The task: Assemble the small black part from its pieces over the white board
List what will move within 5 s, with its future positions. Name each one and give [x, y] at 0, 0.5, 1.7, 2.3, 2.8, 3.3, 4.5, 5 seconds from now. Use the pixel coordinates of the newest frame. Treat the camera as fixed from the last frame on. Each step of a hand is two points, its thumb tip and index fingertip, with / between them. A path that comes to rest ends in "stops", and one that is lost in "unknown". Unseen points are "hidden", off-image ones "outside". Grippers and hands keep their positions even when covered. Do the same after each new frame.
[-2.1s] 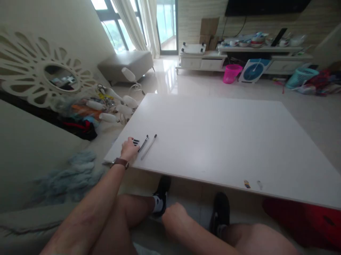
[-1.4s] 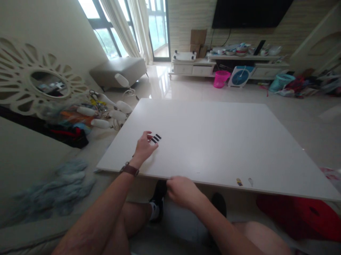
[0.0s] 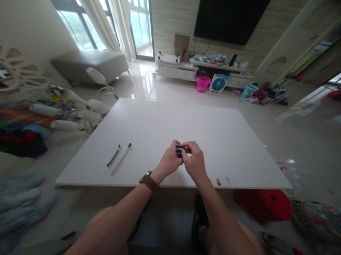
clear tray of black razor cartridges: [180, 151] [174, 152] [177, 153] [175, 153] [154, 148] [101, 155] [104, 157] [104, 157]
black and silver razor handle: [114, 156] [114, 156] [114, 156] [114, 156] [114, 156] [114, 156] [175, 141] [174, 146]
black razor cartridge: [180, 147] [178, 148] [179, 150] [177, 149] [180, 148] [184, 149] [188, 140] [188, 140]
left hand: [184, 157]/[182, 148] [180, 154]/[178, 149] [180, 156]/[180, 151] [178, 154]/[179, 149] [158, 150]/[156, 145] [106, 158]/[100, 153] [176, 141]/[177, 142] [177, 140]/[174, 152]
right hand: [184, 150]/[181, 147] [179, 151]/[176, 149] [182, 152]/[179, 153] [179, 151]/[175, 151] [183, 149]/[181, 150] [187, 149]/[185, 151] [190, 141]/[189, 141] [188, 141]/[190, 141]

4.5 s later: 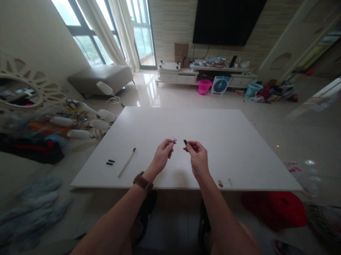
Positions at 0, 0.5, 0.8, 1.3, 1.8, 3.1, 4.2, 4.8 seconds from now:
black and silver razor handle: [172, 144] [171, 148] [171, 148] [173, 152] [174, 150] stops
left hand: [174, 144]/[176, 145] [175, 143]/[173, 154] [175, 142]/[174, 155] [177, 146]/[176, 159] [177, 145]/[176, 158] [180, 147]/[179, 157] stops

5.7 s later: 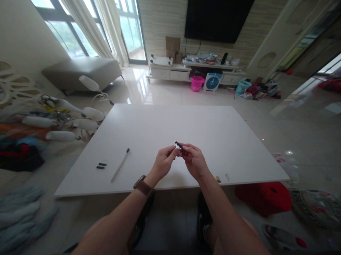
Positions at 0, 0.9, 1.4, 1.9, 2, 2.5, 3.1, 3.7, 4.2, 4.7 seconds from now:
right hand: [182, 147]/[179, 144] [182, 147]/[179, 145] [181, 148]/[178, 145] [180, 149]/[176, 147] [180, 149]/[176, 146] [178, 152]/[174, 149] [179, 149]/[176, 152] [180, 148]/[177, 146] stops

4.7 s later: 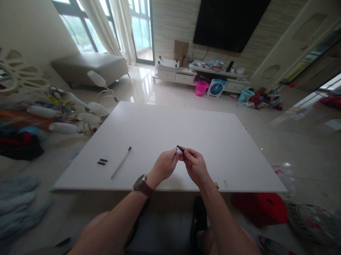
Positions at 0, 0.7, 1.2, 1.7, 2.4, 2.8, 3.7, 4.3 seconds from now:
right hand: [184, 151]/[180, 149] [190, 147]/[187, 145] [188, 149]/[184, 147] [186, 150]/[183, 148] [186, 152]/[183, 149] [184, 153]/[182, 150] [185, 152]/[183, 157] [187, 152]/[185, 155]

